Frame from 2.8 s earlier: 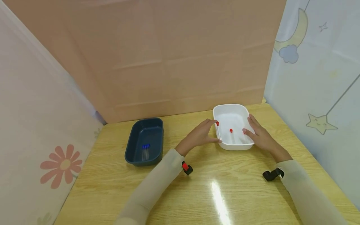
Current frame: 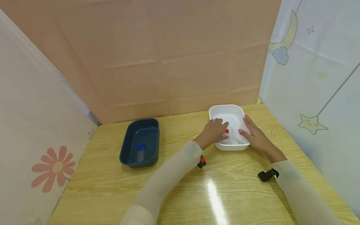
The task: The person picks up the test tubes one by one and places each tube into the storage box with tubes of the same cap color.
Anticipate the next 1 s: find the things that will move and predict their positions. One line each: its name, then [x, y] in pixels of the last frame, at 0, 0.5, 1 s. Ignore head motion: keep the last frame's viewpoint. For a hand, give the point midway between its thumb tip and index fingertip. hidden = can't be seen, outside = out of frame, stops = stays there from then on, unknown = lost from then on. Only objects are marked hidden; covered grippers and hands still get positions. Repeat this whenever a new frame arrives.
left hand: [232, 132] [220, 130] [206, 129]

